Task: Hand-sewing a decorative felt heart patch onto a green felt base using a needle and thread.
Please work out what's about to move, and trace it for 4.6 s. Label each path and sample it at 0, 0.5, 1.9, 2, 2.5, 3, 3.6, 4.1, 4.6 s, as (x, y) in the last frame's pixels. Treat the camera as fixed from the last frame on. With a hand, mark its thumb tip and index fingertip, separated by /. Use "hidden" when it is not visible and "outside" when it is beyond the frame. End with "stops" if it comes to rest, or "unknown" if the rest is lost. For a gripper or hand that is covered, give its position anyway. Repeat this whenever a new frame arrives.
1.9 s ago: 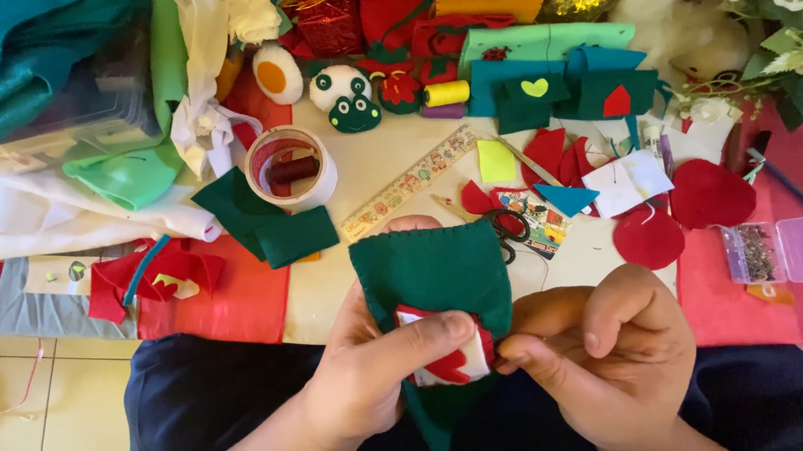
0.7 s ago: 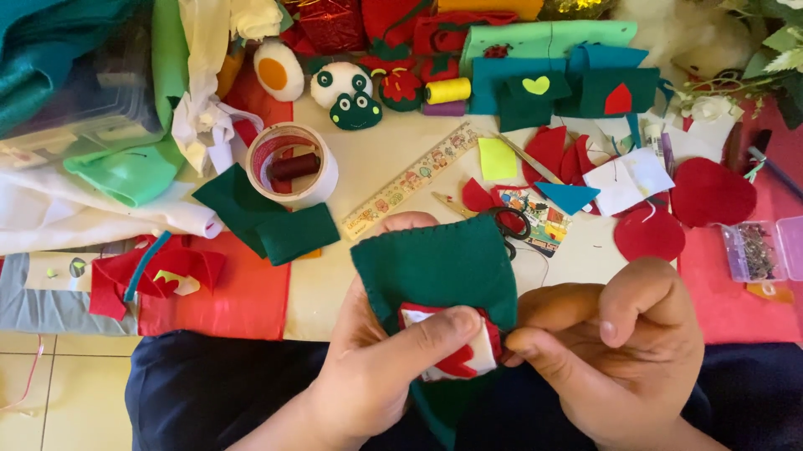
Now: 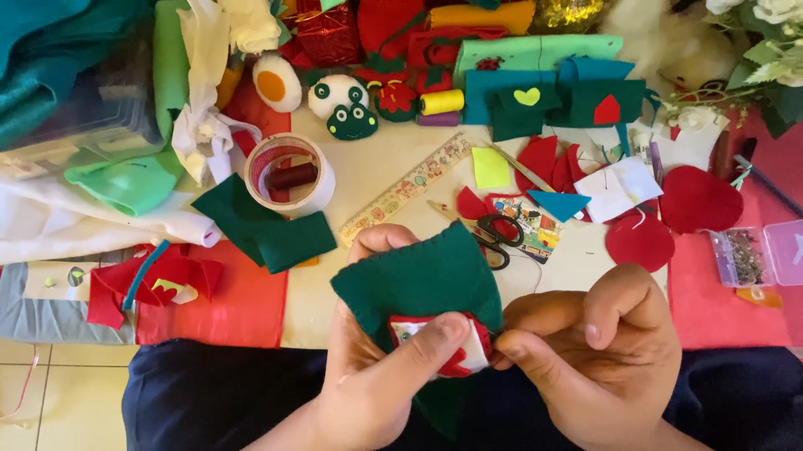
green felt piece with heart patch: (432, 313) (426, 314) (448, 298) (452, 298) (446, 316) (439, 318) (432, 311) (432, 334) (408, 322)
sewing needle with dark thread: (492, 357) (496, 349) (476, 300) (478, 301) hidden hidden (544, 290) hidden hidden
left hand: (453, 317)/(406, 253) (468, 332)/(406, 256) (471, 315)/(436, 236) (474, 318)/(442, 233) (464, 351)/(468, 236) (456, 351)/(460, 233) (450, 348)/(453, 230) (439, 374)/(467, 255) (428, 366)/(445, 238)
right hand: (512, 344)/(595, 334) (515, 335)/(594, 330) (485, 297)/(489, 285) (489, 301)/(494, 290) (729, 215)/(707, 212) (668, 225)/(642, 211) (587, 277)/(564, 267) unknown

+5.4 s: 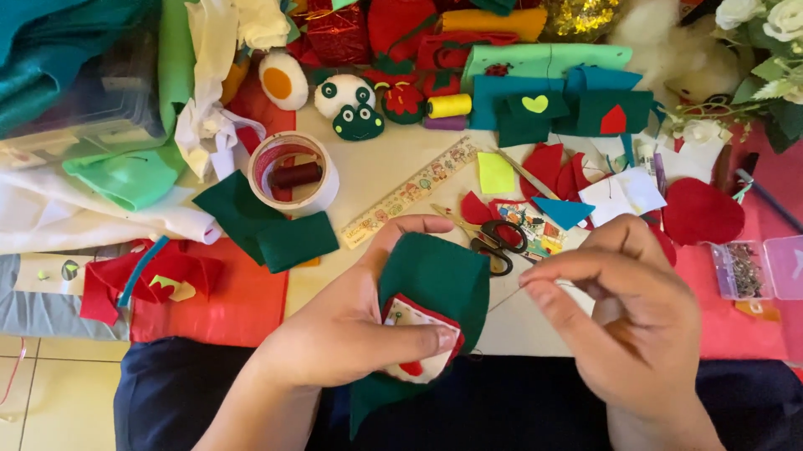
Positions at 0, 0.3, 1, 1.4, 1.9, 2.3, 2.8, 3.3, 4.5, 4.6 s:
green felt piece with heart patch: (429, 311) (434, 305) (437, 307) (438, 304) (435, 301) (442, 303) (444, 306) (447, 308) stops
sewing needle with dark thread: (527, 266) (549, 235) (559, 238) (535, 315) (501, 320) (491, 336) (489, 330) stops
left hand: (447, 337)/(452, 230) (452, 334)/(457, 231) (451, 327)/(456, 235) (452, 315)/(445, 230) (454, 309)/(436, 227) (459, 314)/(439, 228) (464, 320)/(443, 229) (465, 324)/(440, 230) (466, 326)/(448, 233) (464, 328)/(452, 237)
right hand: (529, 287)/(530, 267) (564, 240)/(567, 228) (582, 239)/(581, 231) (621, 316)/(558, 316) (547, 337)/(536, 330) (503, 342)/(510, 347) (498, 337)/(505, 344) (495, 338)/(511, 351) (503, 337)/(505, 316) (506, 341)/(502, 316)

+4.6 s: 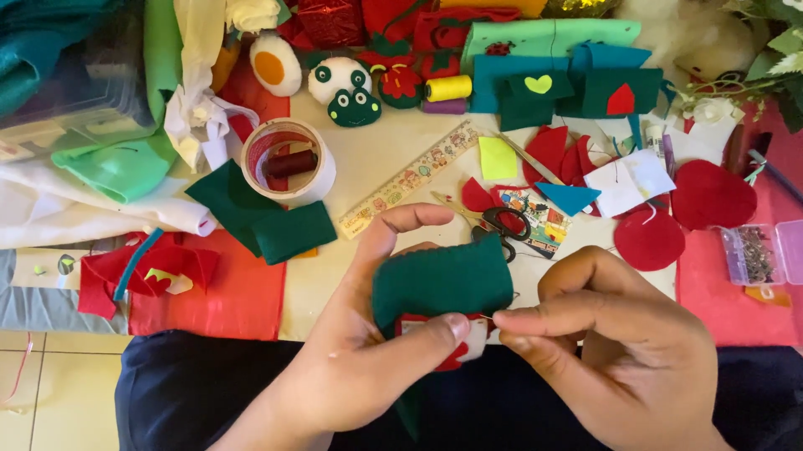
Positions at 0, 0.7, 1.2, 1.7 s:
left hand: (463, 320)/(450, 226) (458, 318)/(445, 210) (458, 320)/(433, 207) (457, 326)/(451, 218)

